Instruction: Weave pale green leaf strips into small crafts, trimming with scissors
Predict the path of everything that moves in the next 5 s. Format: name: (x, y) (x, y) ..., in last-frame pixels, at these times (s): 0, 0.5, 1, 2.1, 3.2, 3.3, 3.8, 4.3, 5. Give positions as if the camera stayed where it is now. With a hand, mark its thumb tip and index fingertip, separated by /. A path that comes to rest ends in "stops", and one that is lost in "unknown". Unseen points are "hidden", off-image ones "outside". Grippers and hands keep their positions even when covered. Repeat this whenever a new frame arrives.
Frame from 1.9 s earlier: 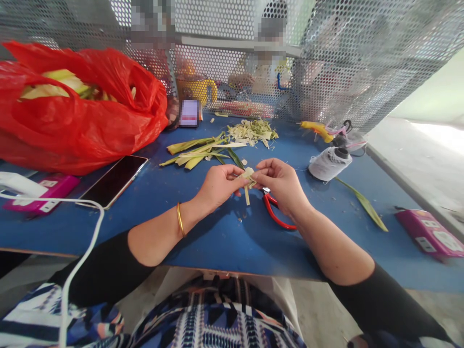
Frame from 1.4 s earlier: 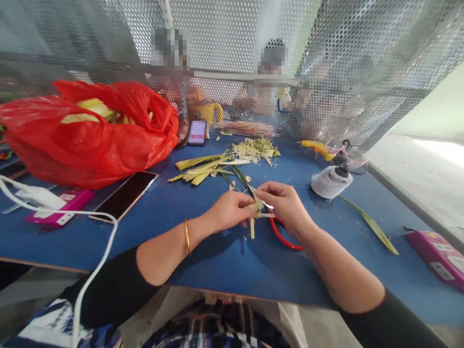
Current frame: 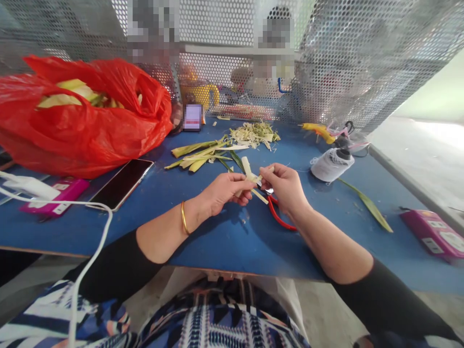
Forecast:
woven pale leaf strip craft: (253, 180) (248, 173) (246, 168) (242, 172) (251, 185) (251, 186) (255, 192) (243, 164) (241, 166)
left hand: (258, 185)/(253, 190) (249, 175)/(252, 178) (255, 176)/(249, 180) (252, 175)/(242, 180) (254, 188)/(254, 193) (256, 191)/(256, 196) (266, 199)/(261, 207) (249, 167)/(251, 165) (247, 169)/(250, 165)
right hand: (255, 165)/(263, 176) (263, 167)/(260, 165) (245, 188)/(242, 196) (250, 180)/(256, 192) (254, 171)/(259, 178) (252, 173)/(255, 173) (252, 174)/(258, 182) (259, 170)/(261, 185) (256, 174)/(258, 188)

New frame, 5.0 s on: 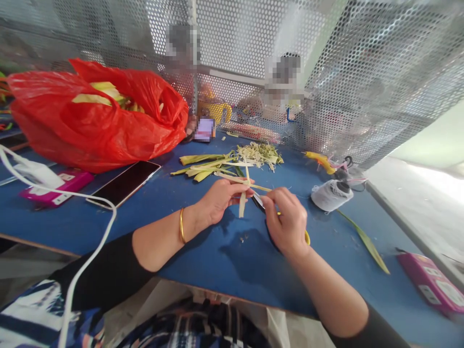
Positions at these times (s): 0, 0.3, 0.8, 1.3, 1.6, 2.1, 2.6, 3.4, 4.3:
woven pale leaf strip craft: (247, 184) (248, 186) (250, 195) (253, 206) (256, 210) (253, 200) (251, 197) (249, 187) (255, 205)
left hand: (253, 188)/(255, 184) (258, 189)/(254, 193) (256, 183)/(254, 199) (260, 210)/(257, 217) (265, 215)/(249, 225) (257, 188)/(261, 209) (262, 197)/(261, 202) (255, 192)/(255, 187) (267, 207)/(262, 213)
right hand: (261, 194)/(262, 208) (255, 196)/(256, 210) (264, 184)/(260, 198) (263, 190)/(262, 193) (253, 200)/(254, 206) (280, 175)/(273, 182) (285, 179)/(280, 180) (249, 203)/(251, 221) (260, 191)/(263, 199)

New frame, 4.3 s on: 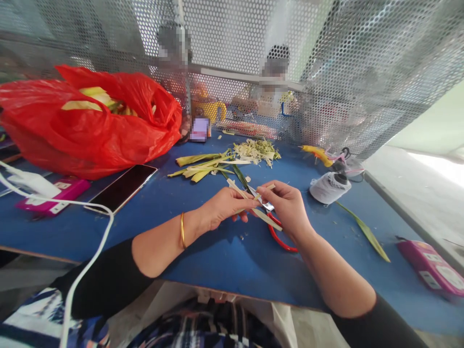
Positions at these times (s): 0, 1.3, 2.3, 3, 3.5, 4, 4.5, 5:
woven pale leaf strip craft: (253, 202) (248, 190) (250, 190) (250, 192) (244, 185) (251, 194) (247, 186) (247, 186)
left hand: (264, 204)/(260, 209) (254, 197)/(257, 197) (260, 195)/(259, 195) (258, 196)/(255, 193) (250, 189)/(248, 188) (258, 200)/(256, 198) (252, 190)/(249, 189) (251, 190)/(249, 190)
right hand: (257, 188)/(260, 196) (256, 192)/(254, 198) (253, 196)/(250, 201) (253, 193)/(260, 188) (254, 196)/(242, 193) (258, 192)/(261, 201) (256, 189)/(256, 185) (259, 192)/(252, 198)

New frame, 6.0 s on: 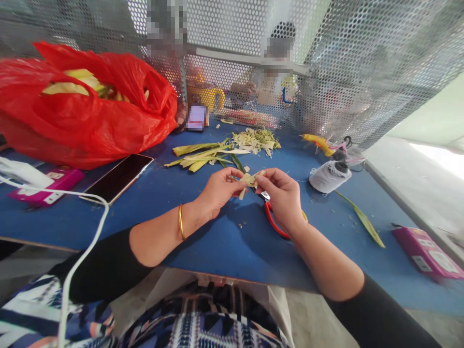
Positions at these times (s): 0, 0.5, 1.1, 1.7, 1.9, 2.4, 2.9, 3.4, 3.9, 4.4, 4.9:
woven pale leaf strip craft: (248, 181) (247, 183) (246, 185) (248, 193) (251, 199) (256, 197) (247, 179) (242, 175) (243, 175) (244, 174) (246, 179)
left hand: (250, 183)/(245, 180) (248, 188)/(244, 183) (249, 190)/(246, 185) (249, 198)/(252, 198) (253, 203)/(252, 208) (269, 204)/(258, 208) (251, 178)/(249, 183) (249, 176)/(246, 180) (252, 175)/(246, 182) (256, 180)/(250, 182) (254, 180)/(251, 181)
right hand: (255, 176)/(257, 181) (251, 184)/(253, 189) (251, 187)/(250, 191) (249, 186)/(247, 189) (249, 188)/(252, 192) (258, 179)/(259, 184) (256, 176)/(261, 189) (250, 186)/(256, 202) (242, 191)/(248, 195) (246, 186)/(247, 191) (245, 197)/(246, 206)

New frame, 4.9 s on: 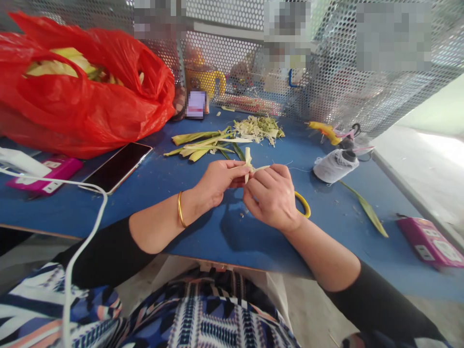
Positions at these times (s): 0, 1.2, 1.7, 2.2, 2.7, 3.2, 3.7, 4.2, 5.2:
woven pale leaf strip craft: (249, 167) (253, 178) (254, 179) (251, 166) (247, 164) (245, 157) (249, 164) (248, 165) (245, 164)
left hand: (257, 169)/(253, 170) (264, 170)/(262, 179) (265, 180)/(259, 187) (260, 167)/(256, 170) (252, 168)/(250, 169) (248, 156)/(251, 157) (261, 168)/(254, 164) (254, 169)/(251, 164) (253, 165)/(252, 164)
right hand: (247, 186)/(249, 196) (274, 146)/(268, 161) (255, 163)/(260, 177) (270, 158)/(270, 168) (251, 175)/(261, 190) (273, 161)/(272, 168) (244, 177)/(243, 188) (242, 183)/(244, 195) (248, 171)/(252, 185)

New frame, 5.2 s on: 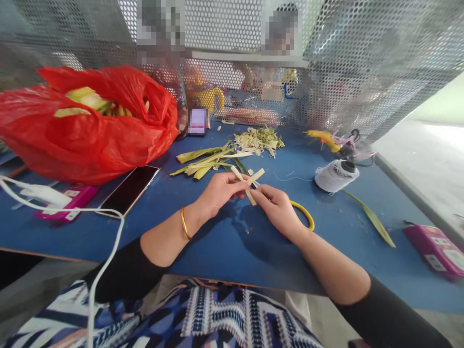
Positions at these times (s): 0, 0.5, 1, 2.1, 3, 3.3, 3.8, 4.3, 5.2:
woven pale leaf strip craft: (246, 184) (252, 197) (256, 206) (255, 206) (249, 185) (246, 183) (246, 185) (253, 196) (253, 192)
left hand: (254, 185)/(253, 183) (264, 198)/(260, 201) (270, 210)/(259, 220) (267, 208)/(260, 218) (258, 187)/(250, 181) (252, 184)/(248, 181) (253, 183)/(248, 184) (262, 195)/(257, 202) (254, 194)/(257, 193)
right hand: (250, 191)/(255, 203) (258, 187)/(259, 192) (253, 192)/(257, 198) (251, 193)/(254, 200) (245, 196)/(250, 210) (244, 197)/(249, 209) (248, 192)/(255, 199) (255, 186)/(260, 194) (250, 152)/(248, 155)

